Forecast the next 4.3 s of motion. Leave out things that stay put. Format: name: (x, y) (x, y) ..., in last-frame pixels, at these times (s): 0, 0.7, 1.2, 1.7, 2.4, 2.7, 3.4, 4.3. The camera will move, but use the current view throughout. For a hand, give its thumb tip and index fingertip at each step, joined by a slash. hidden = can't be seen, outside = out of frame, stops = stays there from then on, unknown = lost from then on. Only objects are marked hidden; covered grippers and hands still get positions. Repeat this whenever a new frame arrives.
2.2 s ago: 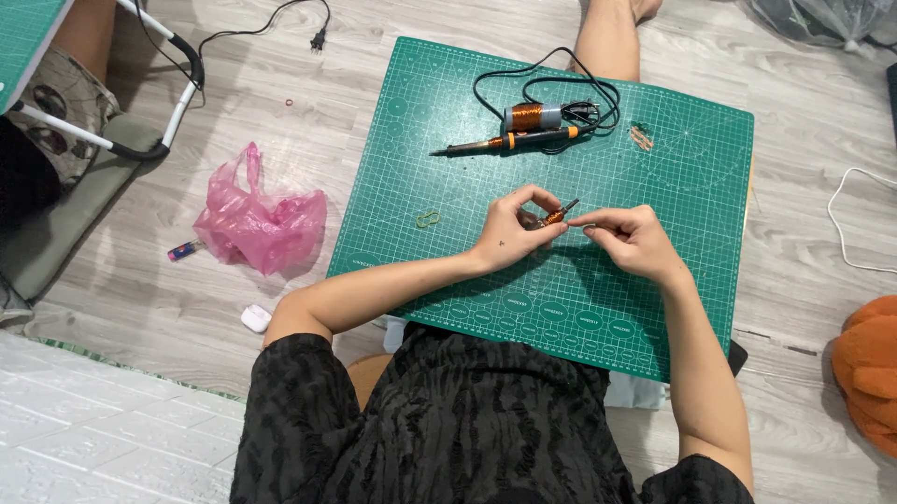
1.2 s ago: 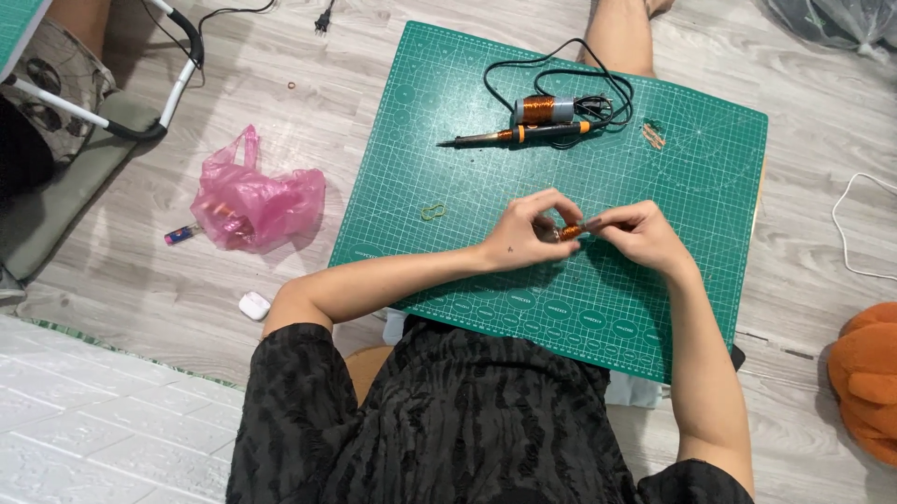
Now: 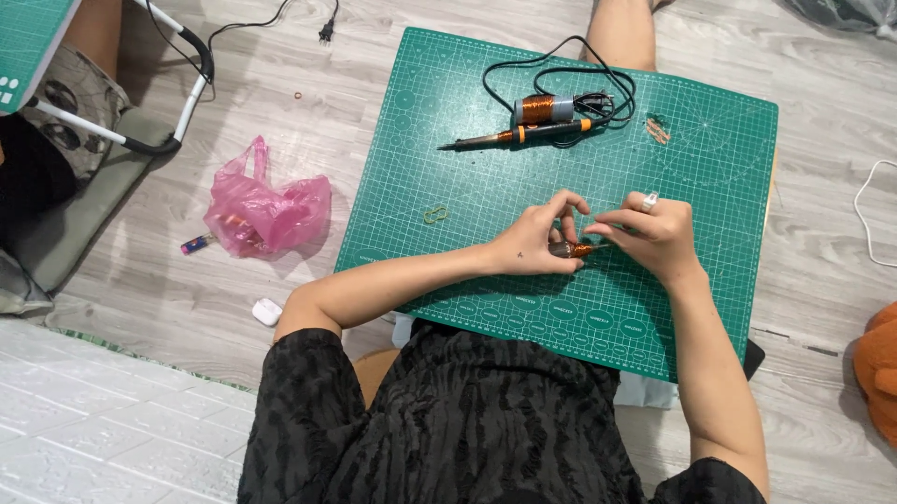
screwdriver with brown and copper handle: (563, 249) (560, 243) (553, 229) (555, 234) (560, 262) stops
left hand: (577, 262)/(585, 209) (579, 254)/(578, 236) (573, 235)/(566, 221) (573, 237)/(572, 223) (576, 270)/(582, 254) (577, 273)/(583, 255) (582, 277)/(586, 270) (580, 278)/(580, 258)
right hand: (590, 220)/(598, 220) (595, 215)/(604, 217) (608, 217)/(597, 208) (608, 206)/(602, 205) (593, 223)/(591, 218) (590, 224)/(587, 218) (573, 224)/(574, 219) (586, 216)/(599, 219)

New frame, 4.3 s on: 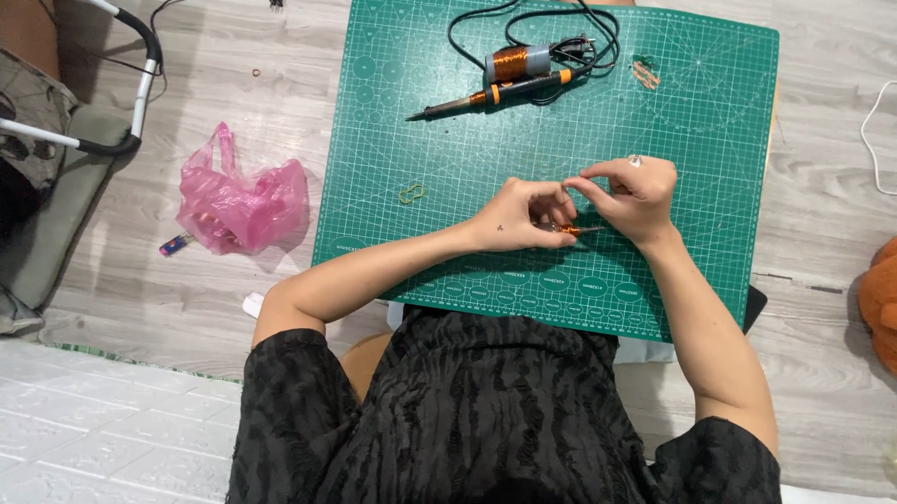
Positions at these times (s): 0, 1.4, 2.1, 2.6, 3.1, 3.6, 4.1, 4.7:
screwdriver with brown and copper handle: (549, 227) (522, 174) (534, 214) (541, 221) (541, 219) (539, 209) (531, 185) (533, 186)
left hand: (570, 240)/(569, 218) (545, 168)/(543, 165) (563, 219)/(563, 204) (561, 232)/(569, 208) (559, 227)/(565, 165) (561, 214)/(556, 200) (544, 185)/(545, 172) (550, 185)/(550, 171)
right hand: (571, 172)/(586, 174) (582, 187)/(562, 189) (584, 192)/(563, 195) (571, 185)/(564, 171) (563, 174)/(613, 194) (566, 179)/(620, 197) (588, 173)/(574, 176) (588, 194)/(566, 197)

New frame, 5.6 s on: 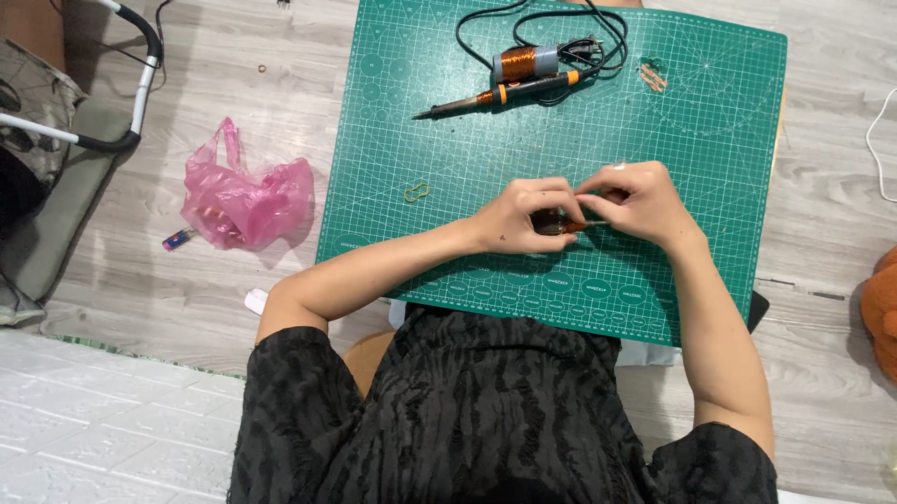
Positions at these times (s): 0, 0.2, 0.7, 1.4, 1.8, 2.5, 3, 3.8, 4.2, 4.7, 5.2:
screwdriver with brown and copper handle: (551, 225) (552, 220) (551, 218) (542, 193) (536, 189) (549, 218) (551, 221) (539, 196) (532, 184) (542, 202) (547, 221)
left hand: (575, 236)/(580, 221) (574, 232)/(582, 194) (569, 232)/(581, 189) (564, 194)/(561, 183) (560, 186)/(561, 179) (575, 227)/(574, 196) (573, 234)/(582, 187) (564, 196)/(561, 186) (554, 180)/(559, 175) (568, 207)/(566, 196) (573, 227)/(575, 198)
right hand: (581, 197)/(577, 195) (581, 187)/(585, 187) (586, 175)/(591, 180) (588, 172)/(585, 181) (588, 184)/(573, 191) (585, 192)/(581, 188) (586, 178)/(590, 186) (599, 167)/(577, 176) (600, 173)/(570, 184) (587, 186)/(570, 197) (577, 190)/(591, 191)

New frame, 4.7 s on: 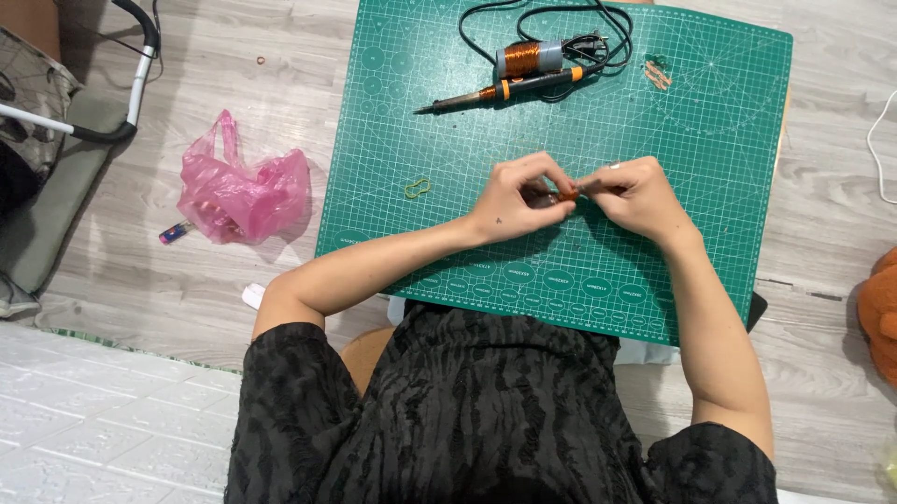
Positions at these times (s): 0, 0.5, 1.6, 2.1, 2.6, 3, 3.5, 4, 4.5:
screwdriver with brown and copper handle: (545, 199) (550, 218) (553, 208) (540, 186) (545, 201) (548, 215) stops
left hand: (572, 204)/(570, 192) (577, 224)/(580, 195) (575, 218)/(575, 200) (562, 183)/(560, 180) (570, 201)/(573, 200) (573, 216)/(576, 218) (574, 233)/(579, 215) (572, 232)/(579, 211) (572, 218)/(578, 200)
right hand: (590, 182)/(574, 193) (581, 187)/(595, 188) (582, 176)/(615, 181) (589, 178)/(580, 185) (599, 195)/(578, 198) (593, 196)/(570, 198) (576, 193)/(585, 192) (573, 190)/(599, 190) (577, 189)/(599, 194)

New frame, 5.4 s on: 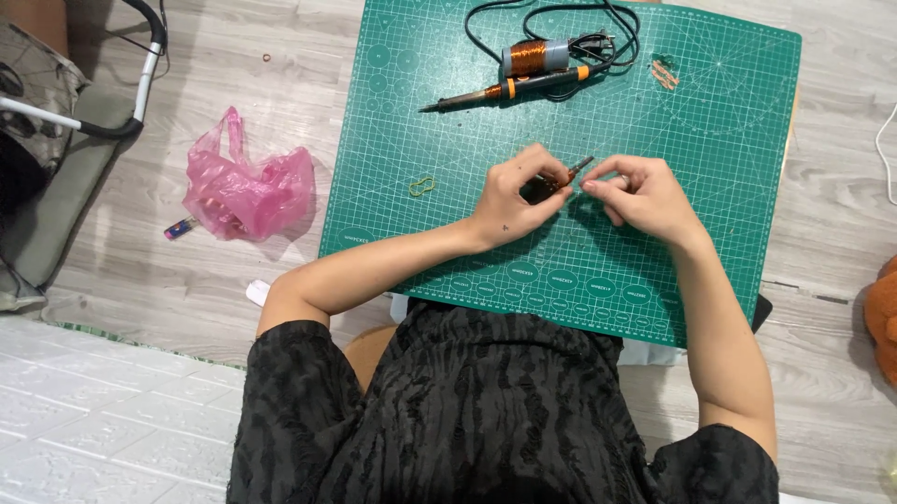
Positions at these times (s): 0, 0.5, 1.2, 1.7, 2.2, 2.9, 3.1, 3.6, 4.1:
screwdriver with brown and copper handle: (547, 188) (548, 187) (540, 208) (544, 194) (541, 183) (516, 166) (518, 165) (513, 164) (519, 168)
left hand: (567, 186)/(565, 181) (569, 180)/(570, 166) (570, 186)/(574, 144) (573, 185)/(571, 203) (569, 167)/(556, 200) (523, 114)/(529, 148) stops
right hand: (593, 187)/(587, 182) (597, 193)/(587, 188) (583, 186)/(575, 166) (587, 183)/(580, 175) (580, 178)/(583, 182) (579, 174)/(606, 182) (586, 175)/(607, 177) (602, 175)/(566, 184) (613, 173)/(587, 179)

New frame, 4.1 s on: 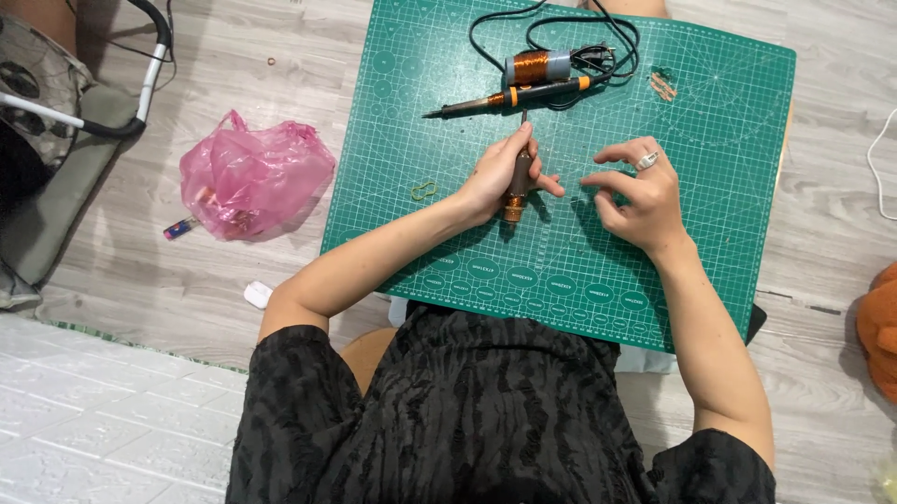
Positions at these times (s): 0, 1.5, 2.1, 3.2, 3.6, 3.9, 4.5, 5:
left hand: (522, 123)/(532, 153) (517, 115)/(527, 147) (500, 110)/(516, 137) (520, 119)/(527, 147) (519, 117)/(526, 148) (520, 119)/(527, 148) (512, 112)/(521, 140) (511, 115)/(520, 144)
right hand: (612, 180)/(586, 186) (553, 195)/(557, 199) (541, 216)/(544, 225) (539, 201)/(564, 183) (542, 191)/(546, 192) (538, 191)/(541, 198) (537, 202)/(539, 212) (601, 184)/(589, 188)

